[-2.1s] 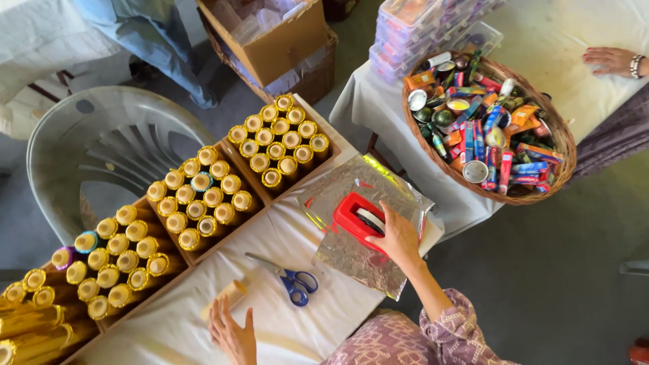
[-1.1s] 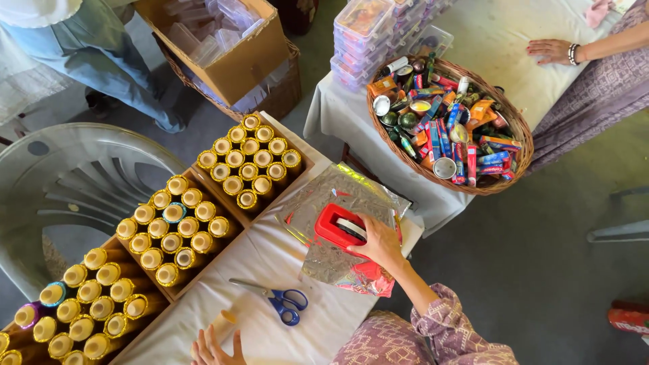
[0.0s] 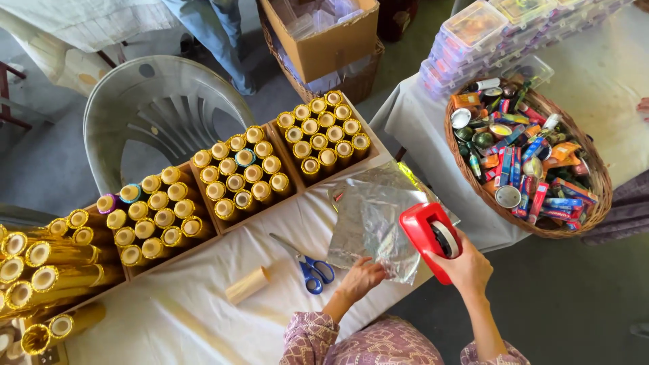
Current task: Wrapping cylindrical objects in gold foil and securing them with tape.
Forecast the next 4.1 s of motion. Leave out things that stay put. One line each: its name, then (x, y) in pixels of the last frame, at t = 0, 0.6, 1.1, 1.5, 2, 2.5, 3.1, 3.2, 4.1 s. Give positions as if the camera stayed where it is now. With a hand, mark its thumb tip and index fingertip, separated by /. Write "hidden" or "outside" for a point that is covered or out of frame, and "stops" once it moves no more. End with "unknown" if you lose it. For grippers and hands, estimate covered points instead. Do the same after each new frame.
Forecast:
red tape dispenser: (432, 237) (430, 243) (428, 245) (427, 246) (429, 247) (429, 250) (425, 250) (425, 251) (420, 267)
gold and silver foil sheet: (373, 228) (370, 221) (368, 214) (367, 214) (369, 214) (368, 217) (374, 211) (370, 212) (368, 216)
left hand: (381, 281)/(384, 277) (384, 271)/(387, 269) (383, 266)/(379, 262) (386, 265)/(378, 261) (381, 259)/(377, 255) (387, 259)/(380, 257) stops
right hand: (428, 254)/(453, 229) (424, 257)/(449, 233) (423, 256)/(449, 232) (422, 260)/(447, 235) (425, 263)/(450, 240) (427, 266)/(452, 242) (426, 269)/(451, 244) (428, 269)/(452, 245) (421, 284)/(445, 258)

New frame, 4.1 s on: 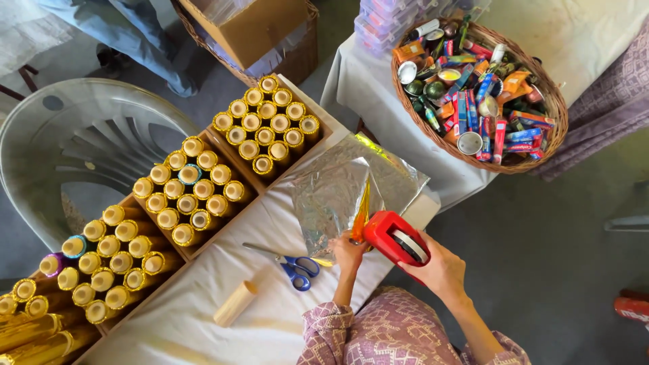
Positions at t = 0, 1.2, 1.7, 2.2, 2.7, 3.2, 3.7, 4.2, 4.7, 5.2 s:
red tape dispenser: (396, 241) (384, 198) (372, 192) (372, 191) (378, 192) stops
plain wooden cylinder: (235, 303) (235, 303) (235, 303) (235, 303) (235, 303) (247, 294) (293, 298) (298, 295) stops
gold and silver foil sheet: (335, 203) (325, 207) (325, 215) (311, 213) (194, 323) outside outside outside outside (216, 352)
left hand: (366, 238)/(356, 235) (351, 233)/(345, 237) (351, 237)/(348, 238) (331, 238)/(328, 232) outside/(176, 361) outside outside (233, 350)/(220, 338) outside (254, 364)/(244, 350)
right hand: (400, 262)/(418, 229) (384, 216)/(401, 183) (374, 208)/(388, 175) (378, 208)/(395, 178) (332, 265)/(329, 248) (257, 311)/(233, 297) (288, 325)/(282, 299) (292, 325)/(287, 299) (292, 324)/(290, 297) (292, 331)/(284, 303)

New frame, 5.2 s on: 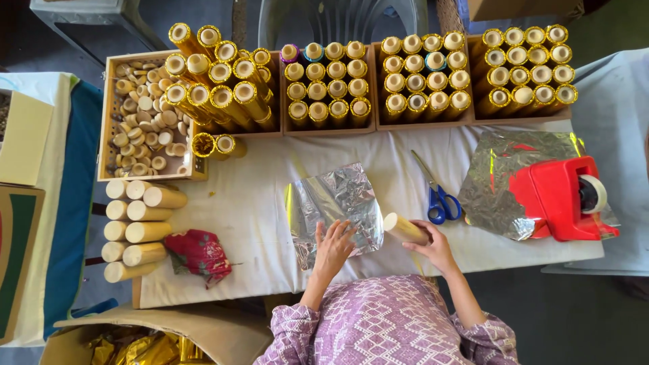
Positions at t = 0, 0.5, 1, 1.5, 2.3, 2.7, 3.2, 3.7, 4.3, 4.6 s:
plain wooden cylinder: (407, 229) (390, 230) (374, 217) (379, 233) (390, 228) (390, 224) (384, 226) (384, 225) stops
gold and silver foil sheet: (334, 214) (348, 209) (351, 208) (350, 207) (354, 197) (352, 210) (356, 201) stops
left hand: (353, 244)/(355, 229) (358, 231)/(366, 211) (380, 232)/(366, 213) (367, 235)/(365, 217) (382, 251)/(387, 215) (377, 238)/(382, 224) (316, 222)/(297, 212) (315, 223)/(299, 226) (381, 239)/(384, 222) (381, 238)/(383, 221)
right hand: (405, 245)/(411, 221) (392, 247)/(394, 221) (386, 247)/(388, 218) (396, 243)/(387, 220) (399, 243)/(393, 219) (392, 248)/(395, 214) (393, 240)/(393, 217) (394, 240)/(394, 216) (398, 242)/(396, 214) (401, 229)/(399, 212)

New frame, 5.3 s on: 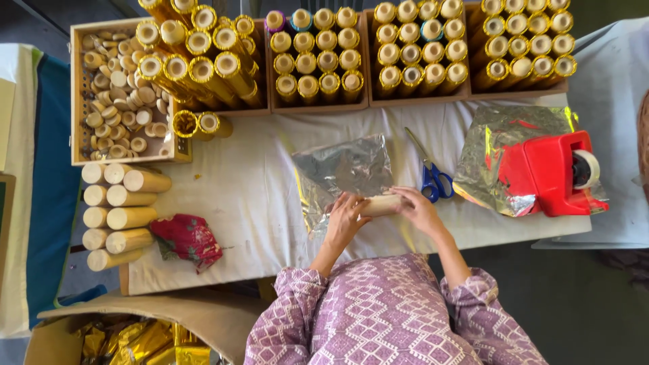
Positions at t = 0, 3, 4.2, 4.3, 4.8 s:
left hand: (369, 219)/(368, 200) (282, 278)/(279, 271) (370, 220)/(369, 196) (377, 216)/(376, 200) (370, 217)/(374, 202)
right hand: (392, 209)/(390, 192) (379, 219)/(379, 199) (379, 216)/(377, 198) (378, 216)/(376, 198) (380, 207)/(378, 193)

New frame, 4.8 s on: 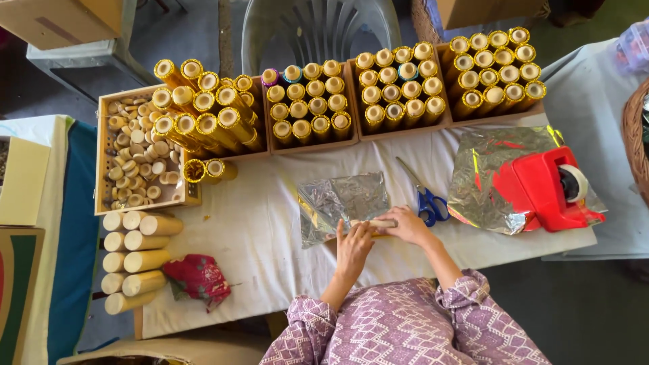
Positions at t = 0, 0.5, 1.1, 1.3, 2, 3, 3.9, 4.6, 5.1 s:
gold and silver foil sheet: (343, 208) (341, 210) (343, 211) (344, 211) (344, 212) (344, 219) stops
left hand: (371, 243)/(373, 228) (367, 235)/(366, 225) (364, 238)/(366, 219) (365, 238)/(367, 217) (363, 234)/(365, 216) (372, 240)/(365, 217) (370, 237)/(365, 214) (299, 229)/(289, 226) (305, 228)/(296, 225)

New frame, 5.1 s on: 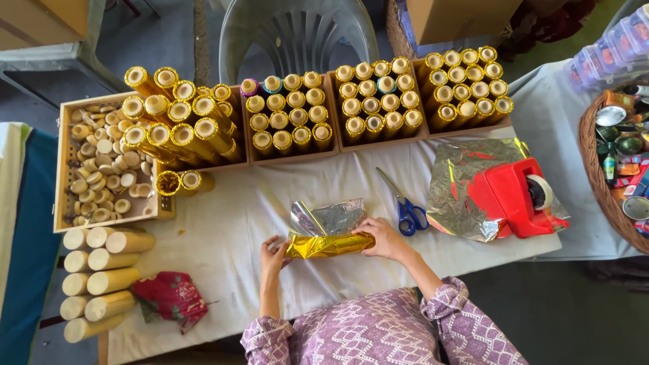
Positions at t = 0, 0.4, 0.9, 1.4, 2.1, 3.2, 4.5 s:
left hand: (286, 241)/(277, 237) (281, 263)/(273, 257) (352, 252)/(345, 231) (348, 257)/(347, 238) (348, 262)/(344, 237) (347, 259)/(340, 238) (350, 246)/(349, 232)
right hand: (364, 253)/(354, 232) (364, 252)/(354, 232) (364, 251)/(352, 230) (355, 221)/(365, 205) (350, 219)/(356, 213) (362, 246)/(360, 236) (361, 237)/(358, 224)

